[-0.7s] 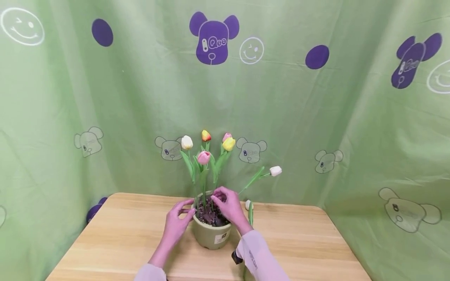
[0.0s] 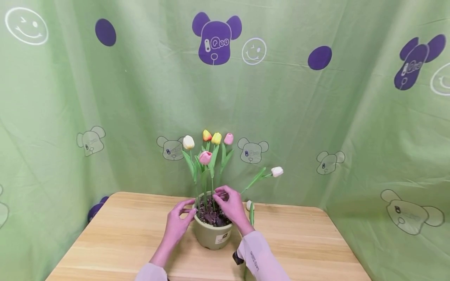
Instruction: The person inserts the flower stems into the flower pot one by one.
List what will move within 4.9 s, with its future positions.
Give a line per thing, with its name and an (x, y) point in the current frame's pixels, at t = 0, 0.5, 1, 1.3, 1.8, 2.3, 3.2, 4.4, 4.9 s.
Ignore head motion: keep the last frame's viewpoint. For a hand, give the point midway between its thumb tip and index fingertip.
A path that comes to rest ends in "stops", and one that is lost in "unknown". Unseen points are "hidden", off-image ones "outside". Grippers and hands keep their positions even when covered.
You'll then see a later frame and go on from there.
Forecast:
white tulip stem: (252, 221) (252, 221) (252, 221) (252, 221) (252, 221) (252, 221) (256, 236) (254, 235) (254, 233)
right hand: (225, 193) (227, 192) (244, 193) (260, 200) (269, 211) (269, 223) (262, 231) stops

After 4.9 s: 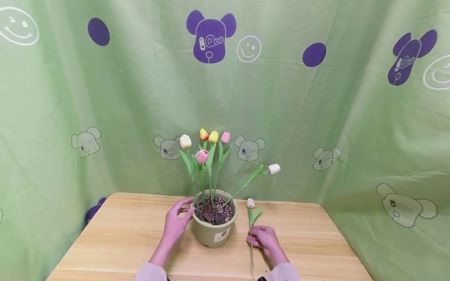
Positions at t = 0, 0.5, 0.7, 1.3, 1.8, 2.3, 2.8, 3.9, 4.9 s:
white tulip stem: (250, 230) (247, 231) (247, 229) (253, 220) (261, 214) (267, 205) (265, 194) (245, 182) (233, 186)
right hand: (261, 228) (257, 228) (258, 227) (263, 220) (270, 216) (274, 209) (272, 198) (251, 185) (239, 193)

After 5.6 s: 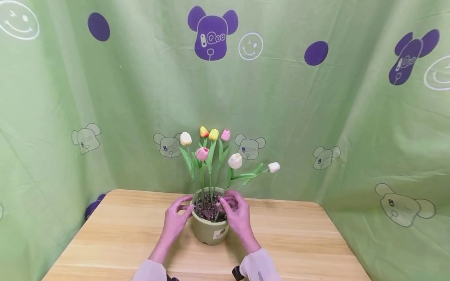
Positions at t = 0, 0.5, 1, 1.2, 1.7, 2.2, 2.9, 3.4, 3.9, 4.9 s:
white tulip stem: (227, 187) (229, 189) (230, 190) (228, 189) (227, 190) (230, 188) (242, 193) (253, 201) (238, 184) (217, 183)
right hand: (233, 195) (234, 198) (233, 200) (232, 200) (232, 202) (231, 201) (236, 202) (241, 202) (235, 199) (222, 204)

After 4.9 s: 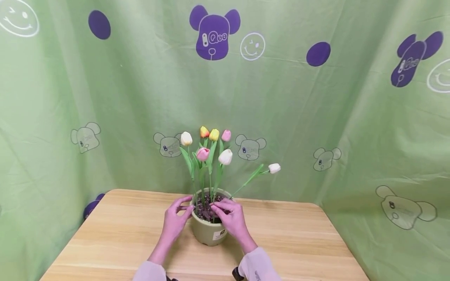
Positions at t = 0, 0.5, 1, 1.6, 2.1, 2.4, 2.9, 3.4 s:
right hand: (222, 205) (221, 207) (221, 207) (223, 204) (237, 204) (243, 204) (247, 208) (250, 208)

